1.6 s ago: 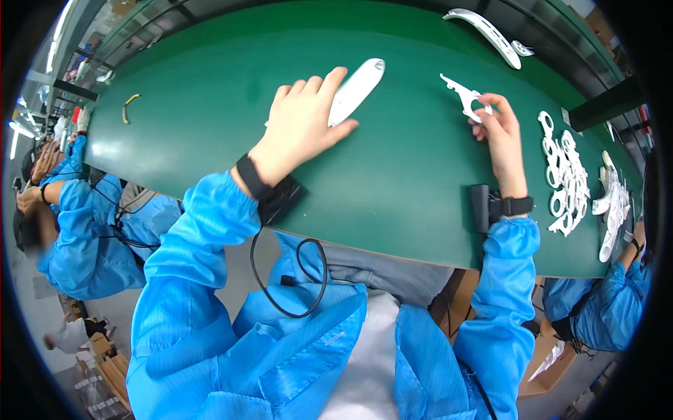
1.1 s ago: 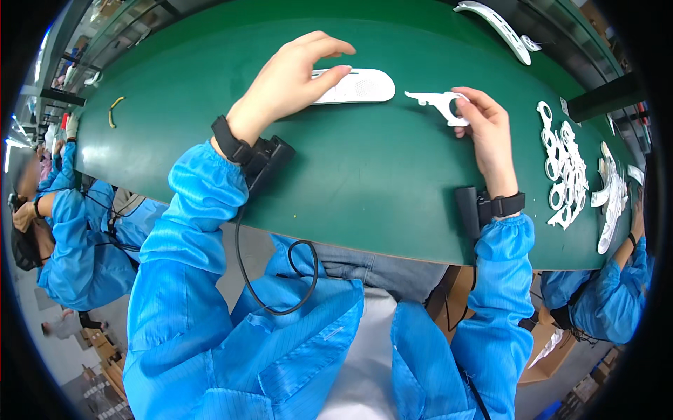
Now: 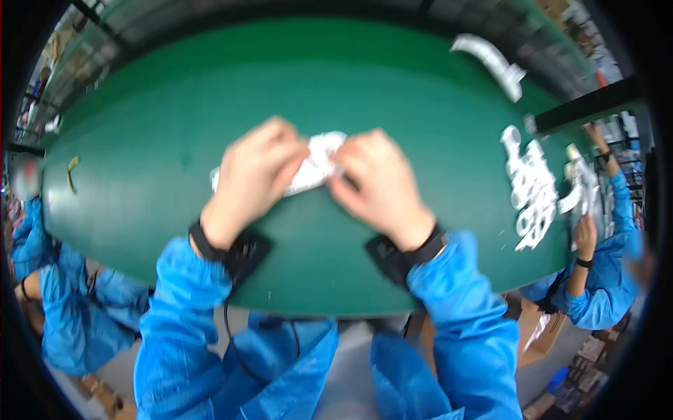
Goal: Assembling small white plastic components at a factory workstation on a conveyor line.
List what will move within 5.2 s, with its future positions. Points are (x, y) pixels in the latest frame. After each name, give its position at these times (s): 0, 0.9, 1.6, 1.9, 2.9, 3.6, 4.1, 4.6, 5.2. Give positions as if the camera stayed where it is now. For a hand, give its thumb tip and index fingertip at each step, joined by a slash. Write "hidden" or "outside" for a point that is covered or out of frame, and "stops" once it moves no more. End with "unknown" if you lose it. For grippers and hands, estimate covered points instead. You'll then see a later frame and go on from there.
white curved plastic shell: (286, 170) (290, 181) (302, 177) (302, 184) (247, 183) (287, 190) (289, 196) (275, 187) (270, 182)
white plastic ring bracket: hidden hidden (517, 172) (512, 171) (364, 189) (332, 180) (336, 187) (352, 183) (357, 178)
left hand: (298, 159)/(304, 149) (323, 172)/(325, 154) (313, 179)/(320, 155) (313, 180)/(320, 158) (328, 194)/(341, 187) (309, 176)/(318, 167) (312, 188)/(319, 181) (334, 183)/(335, 178) (347, 183)/(339, 175)

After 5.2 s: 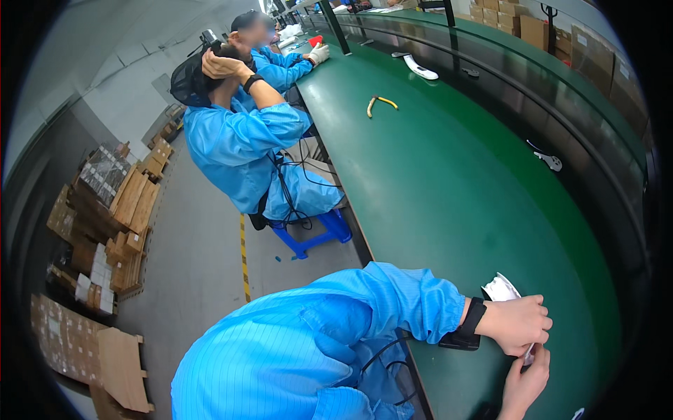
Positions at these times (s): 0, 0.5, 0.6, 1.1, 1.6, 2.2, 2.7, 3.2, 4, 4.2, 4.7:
white curved plastic shell: (510, 304) (508, 303) (505, 300) (532, 325) (532, 322) (534, 327) (530, 334) (598, 300) (618, 315) (625, 314) hidden
white plastic ring bracket: (529, 353) (526, 358) (527, 360) (527, 344) (528, 342) (527, 340) (525, 337) hidden hidden hidden hidden
left hand: (523, 349)/(526, 341) (516, 359)/(527, 348) (515, 361)/(528, 350) (508, 340)/(530, 336) (512, 334)/(531, 331) (509, 334)/(526, 334) (514, 336)/(535, 327) (533, 222)/(536, 225) (516, 317)/(582, 230) unknown
right hand: (523, 360)/(536, 345) (520, 368)/(538, 349) (519, 365)/(537, 351) (519, 362)/(528, 356) (518, 359)/(526, 351) (517, 361)/(521, 354) (517, 358)/(522, 351) (588, 349)/(590, 348) (603, 342)/(608, 335) (610, 335)/(608, 331) (589, 365)/(590, 358)

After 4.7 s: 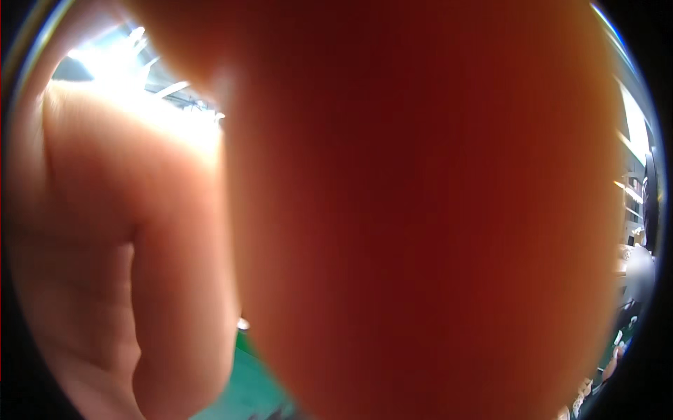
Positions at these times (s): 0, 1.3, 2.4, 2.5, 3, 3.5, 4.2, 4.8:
white curved plastic shell: (213, 326) (213, 326) (213, 326) (213, 326) (267, 330) (273, 343) (255, 393) (234, 388)
white plastic ring bracket: (439, 416) (439, 416) (439, 416) (439, 416) (441, 413) (391, 406) (337, 414) (345, 417)
left hand: (177, 349)/(124, 21) outside/(102, 268) (294, 404)/(283, 351) (280, 384)/(282, 360) (267, 342)/(269, 323) (269, 344)/(267, 341) (270, 397)/(262, 388) (278, 408)/(266, 403)
right hand: (410, 399)/(408, 397) (423, 406)/(423, 402) (448, 407)/(447, 404) (463, 409)/(462, 406) (441, 419)/(447, 411) (412, 415)/(414, 404) outside/(358, 414) outside/(370, 416)

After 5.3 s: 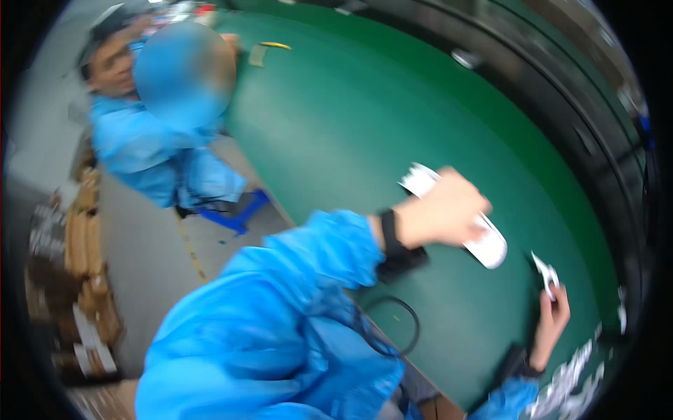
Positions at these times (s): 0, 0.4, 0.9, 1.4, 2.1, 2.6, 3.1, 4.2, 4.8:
white curved plastic shell: (457, 215) (475, 226) (478, 226) (472, 225) (479, 227) stops
white plastic ring bracket: (547, 274) (512, 246) (477, 237) (472, 243) (474, 242) (471, 234) stops
left hand: (477, 233)/(470, 216) (478, 224)/(484, 208) (470, 226)/(482, 224) (457, 249)/(477, 230) (468, 230)/(477, 228) (464, 220)/(477, 218) (469, 221)/(477, 220) (466, 222)/(479, 222) (453, 244)/(478, 227)
right hand: (544, 296)/(548, 288) (514, 272)/(523, 262) (476, 257)/(487, 243) (472, 264)/(489, 242) (472, 262)/(486, 237) (471, 260)/(483, 239) (467, 265)/(488, 239) (453, 264)/(489, 237) (467, 278)/(481, 247)

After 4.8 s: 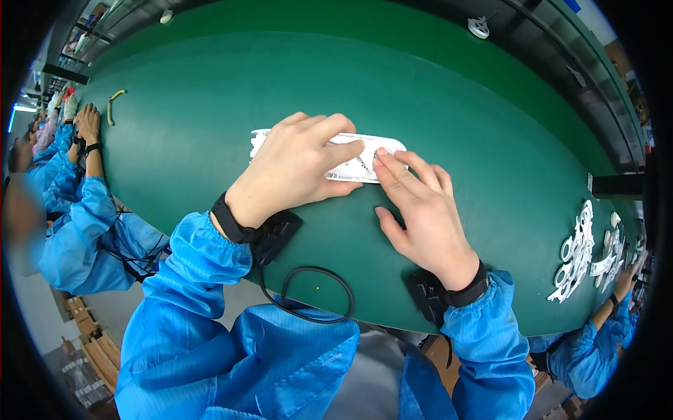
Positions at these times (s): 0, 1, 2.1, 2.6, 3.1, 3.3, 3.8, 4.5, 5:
white curved plastic shell: (331, 155) (381, 53) (511, 46) stops
white plastic ring bracket: hidden hidden (578, 224) (571, 198) (472, 121) (396, 121) (401, 110) (408, 135) (414, 137)
left hand: (344, 181)/(359, 149) (276, 73)/(282, 72) (280, 74)/(285, 74) (278, 84)/(282, 84) (293, 81)/(299, 80) (287, 82)/(293, 81) (382, 147)/(398, 93) (381, 136)/(387, 107) (391, 147)/(387, 134)
right hand: (385, 209)/(379, 167) (457, 105)/(452, 98) (571, 233)/(579, 229) (570, 204)/(576, 197) (482, 136)/(478, 121) (420, 151)/(406, 137) (410, 147)/(411, 137) (431, 139)/(420, 128) (432, 127)/(424, 126)

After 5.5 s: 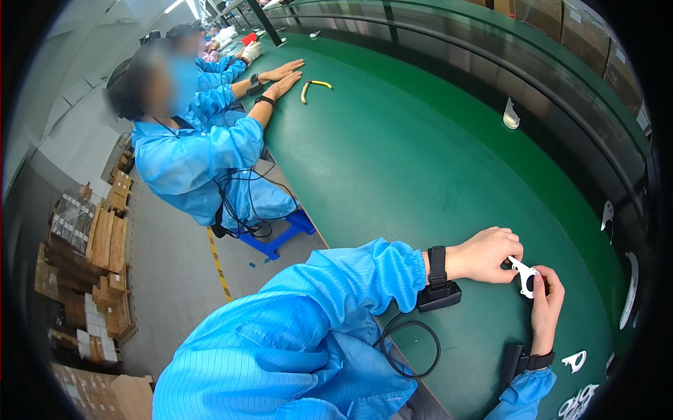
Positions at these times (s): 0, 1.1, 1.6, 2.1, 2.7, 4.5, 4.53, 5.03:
white plastic ring bracket: (525, 274) (519, 267) (520, 261) (515, 255) (515, 253) (507, 251) stops
left hand: (511, 274)/(511, 264) (507, 266)/(510, 257) (505, 261)/(508, 252) unknown
right hand: (538, 275)/(534, 272) (531, 279)/(531, 270) (532, 271)/(532, 264) (529, 264)/(528, 257) (528, 261)/(527, 256) (517, 258)/(517, 253) (517, 258)/(517, 253) (519, 264)/(520, 258)

